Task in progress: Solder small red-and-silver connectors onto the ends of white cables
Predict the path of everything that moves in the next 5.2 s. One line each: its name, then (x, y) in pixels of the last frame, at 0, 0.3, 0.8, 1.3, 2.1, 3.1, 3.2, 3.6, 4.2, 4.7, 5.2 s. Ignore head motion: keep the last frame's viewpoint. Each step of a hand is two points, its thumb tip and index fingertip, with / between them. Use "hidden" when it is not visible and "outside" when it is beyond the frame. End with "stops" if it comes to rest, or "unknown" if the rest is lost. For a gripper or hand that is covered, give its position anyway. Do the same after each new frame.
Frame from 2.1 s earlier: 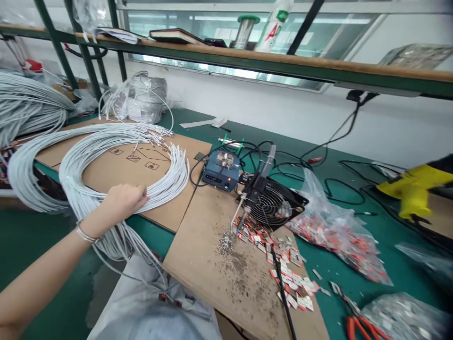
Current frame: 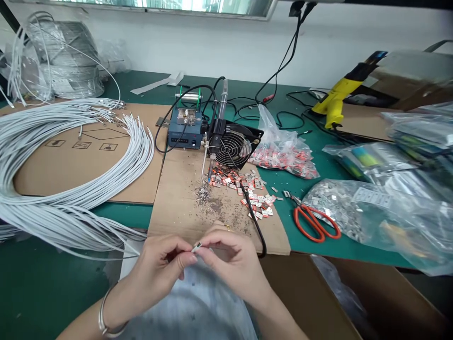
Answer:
white cable: (195, 249) (194, 251) (192, 258) (193, 256) (194, 252) (182, 243) (179, 235) (187, 208) (168, 215) stops
small red-and-silver connector: hidden hidden hidden hidden hidden hidden hidden (229, 179) (215, 195) (215, 193) (212, 188)
left hand: (194, 253)/(192, 265) (197, 257)/(188, 270) (193, 255)/(186, 277) (197, 262)/(189, 281) (199, 257)/(190, 269) (182, 242)/(176, 254) (181, 237)/(178, 249) (191, 208)/(188, 211) (206, 193)/(204, 197) (207, 193)/(206, 197) (207, 191)/(207, 195)
right hand: (198, 247)/(197, 252) (195, 249)/(202, 259) (195, 256)/(194, 258) (198, 260)/(200, 265) (198, 244)/(199, 258) (214, 221)/(210, 218) (231, 195)/(225, 194) (233, 179)/(232, 180) (215, 195)/(215, 197) (214, 189)/(214, 193) (211, 188)/(211, 189)

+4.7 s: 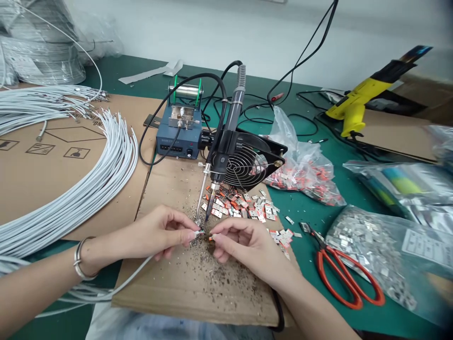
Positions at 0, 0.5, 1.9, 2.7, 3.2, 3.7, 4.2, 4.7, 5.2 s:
small red-and-silver connector: (212, 238) (207, 228) stops
right hand: (210, 235)/(210, 235) (206, 232)/(206, 225) stops

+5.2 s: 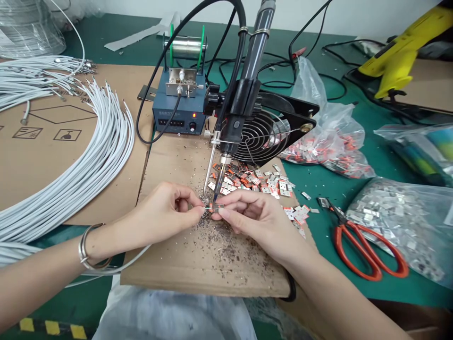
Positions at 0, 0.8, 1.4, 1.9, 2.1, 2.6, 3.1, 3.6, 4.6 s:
white cable: (139, 255) (139, 255) (138, 254) (137, 255) (138, 254) (137, 256) (138, 258) (141, 266) (141, 263)
small red-and-silver connector: (216, 208) (217, 208) (218, 207) (218, 208) (218, 208) (218, 208) (216, 209) (215, 217) (219, 217)
left hand: (202, 213)/(202, 218) (202, 213)/(202, 218) (204, 211)/(203, 216) (204, 211)/(203, 217) (203, 211)/(202, 217) (202, 211)/(202, 216) (202, 212)/(201, 217) (205, 226)/(206, 227) (208, 220)/(202, 228)
right hand: (218, 210)/(216, 205) (217, 211)/(216, 207) (217, 209)/(217, 205) (219, 212)/(219, 207) (219, 212)/(220, 208) (219, 212)/(219, 208) (217, 213)/(218, 209) (217, 218)/(214, 214) (216, 221)/(214, 215)

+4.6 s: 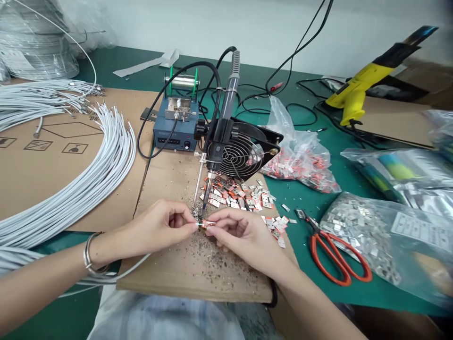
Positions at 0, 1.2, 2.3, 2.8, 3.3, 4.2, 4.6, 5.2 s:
white cable: hidden hidden (108, 184) (118, 197) hidden outside outside outside
left hand: (199, 226)/(193, 234) (196, 222)/(193, 229) (111, 212)/(108, 215) (98, 209)/(90, 220) unknown
right hand: (205, 227)/(205, 222) (208, 221)/(207, 217) (422, 332)/(338, 304) unknown

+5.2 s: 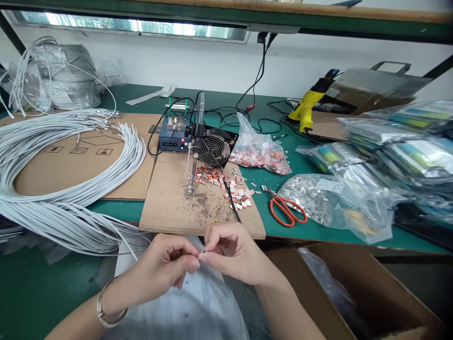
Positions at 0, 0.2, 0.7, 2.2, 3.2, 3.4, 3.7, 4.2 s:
white cable: (127, 245) (127, 245) (124, 244) (156, 245) (158, 221) (157, 223) (157, 215) (164, 212)
small red-and-silver connector: hidden hidden hidden hidden (216, 187) (216, 189) (213, 187) (196, 183)
left hand: (201, 258)/(193, 273) (201, 244)/(190, 259) (195, 245)/(189, 264) (177, 213)/(172, 222) (182, 194)/(177, 200) (184, 191)/(182, 197) (188, 188)/(188, 191) (190, 187)/(193, 190)
right hand: (197, 257)/(208, 261) (198, 242)/(204, 255) (199, 247)/(198, 253) (227, 188)/(225, 186) (219, 187)/(221, 186) (219, 189)/(219, 188) (214, 187)/(217, 189) (194, 182)/(195, 185)

